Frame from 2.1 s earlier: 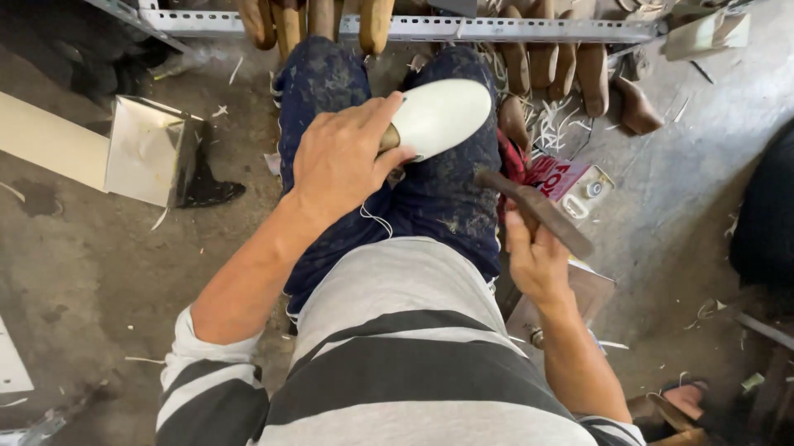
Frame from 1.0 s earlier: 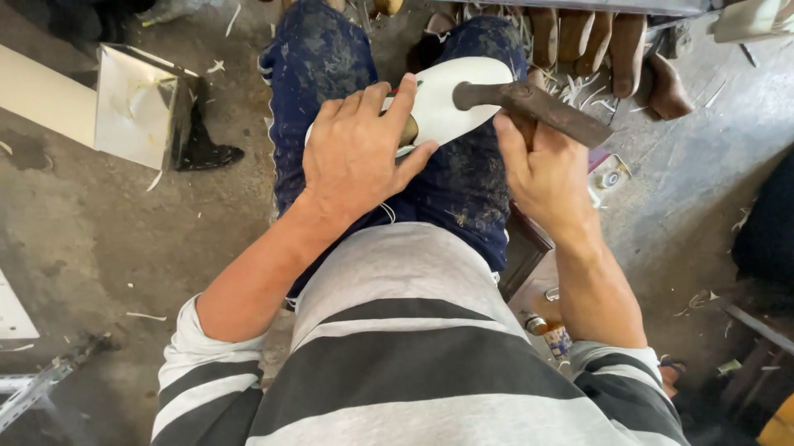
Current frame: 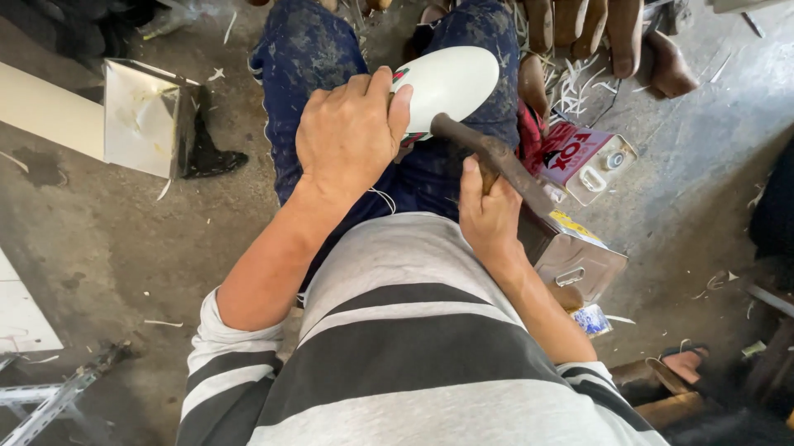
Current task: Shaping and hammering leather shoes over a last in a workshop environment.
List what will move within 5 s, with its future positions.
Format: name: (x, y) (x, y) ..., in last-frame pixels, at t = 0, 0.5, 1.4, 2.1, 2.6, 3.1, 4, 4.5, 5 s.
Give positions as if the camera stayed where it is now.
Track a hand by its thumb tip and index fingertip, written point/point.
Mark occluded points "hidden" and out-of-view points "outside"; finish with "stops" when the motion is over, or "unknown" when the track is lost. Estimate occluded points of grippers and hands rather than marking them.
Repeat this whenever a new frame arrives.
white leather shoe on a last: (409, 104) (405, 105) (402, 104) (401, 109) (394, 109) (393, 103) (391, 115) (394, 133) (395, 114)
cobbler's hammer: (494, 157) (511, 102) (506, 105) (561, 144) (530, 105) (516, 95) (529, 92) (522, 86) (506, 112)
left hand: (406, 92)/(382, 81) (404, 88)/(378, 98) (401, 84)/(375, 98) (398, 77)/(372, 95) (398, 84)/(372, 99) (401, 87)/(372, 99) (416, 141)/(386, 106) (421, 163)/(392, 124) (410, 125)/(379, 102)
right hand: (471, 167)/(470, 160) (493, 119)/(499, 113) (482, 126)/(487, 137) (525, 149)/(510, 141) (502, 118)/(501, 117) (494, 112)/(502, 135) (483, 110)/(492, 103) (482, 109)/(496, 113) (484, 128)/(491, 155)

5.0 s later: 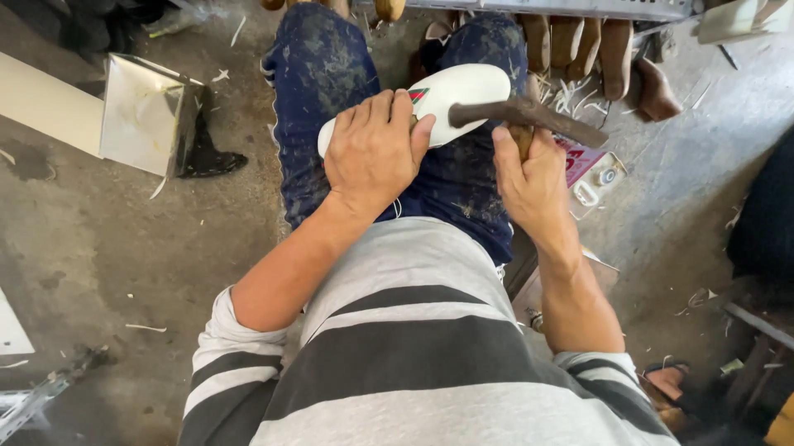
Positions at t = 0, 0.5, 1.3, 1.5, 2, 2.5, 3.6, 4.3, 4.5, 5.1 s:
white leather shoe on a last: (418, 111) (417, 107) (424, 108) (422, 107) (413, 111) (416, 114) (418, 120) (423, 146) (423, 143) (424, 113)
cobbler's hammer: (524, 115) (509, 165) (529, 103) (557, 74) (503, 165) (524, 129) (524, 92) (509, 72) (527, 38) (525, 119)
left hand: (433, 123)/(402, 99) (408, 66)/(387, 87) (419, 82)/(394, 95) (420, 85)/(396, 97) (411, 73)/(388, 92) (421, 85)/(395, 98) (434, 147)/(417, 107) (440, 177)/(428, 140) (439, 177)/(429, 139) (430, 114)/(402, 101)
right hand: (502, 130)/(507, 157) (492, 173)/(491, 184) (507, 114)/(512, 130) (515, 92)/(519, 116) (482, 172)/(492, 159) (515, 139)/(514, 133) (503, 117)/(515, 105) (505, 90)/(532, 92) (507, 85)/(525, 76) (498, 137)/(517, 165)

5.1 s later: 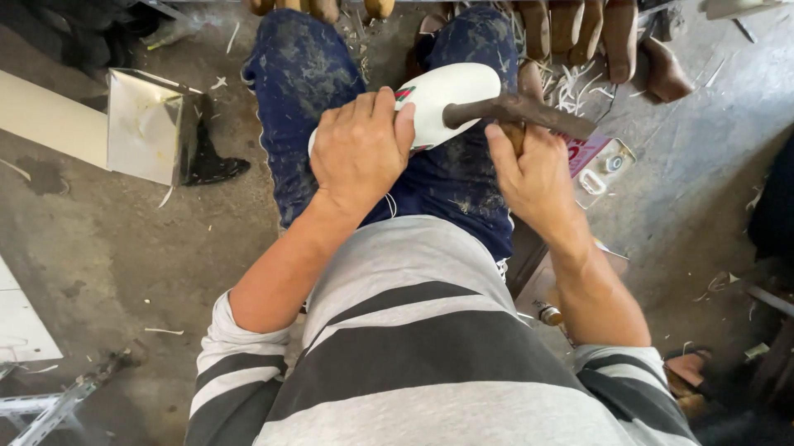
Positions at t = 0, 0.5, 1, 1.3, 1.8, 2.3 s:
cobbler's hammer: (515, 111) (513, 177) (544, 141) (549, 150) (509, 126) (526, 110)
left hand: (415, 113)/(387, 101) (382, 59)/(370, 90) (375, 45)/(365, 97) (407, 114)/(387, 104) (407, 110)/(388, 109) (407, 103)/(388, 110)
right hand: (487, 132)/(510, 159) (494, 181)/(504, 165) (506, 148)/(509, 136) (519, 150)/(527, 149) (496, 134)/(509, 106) (503, 122)/(516, 97)

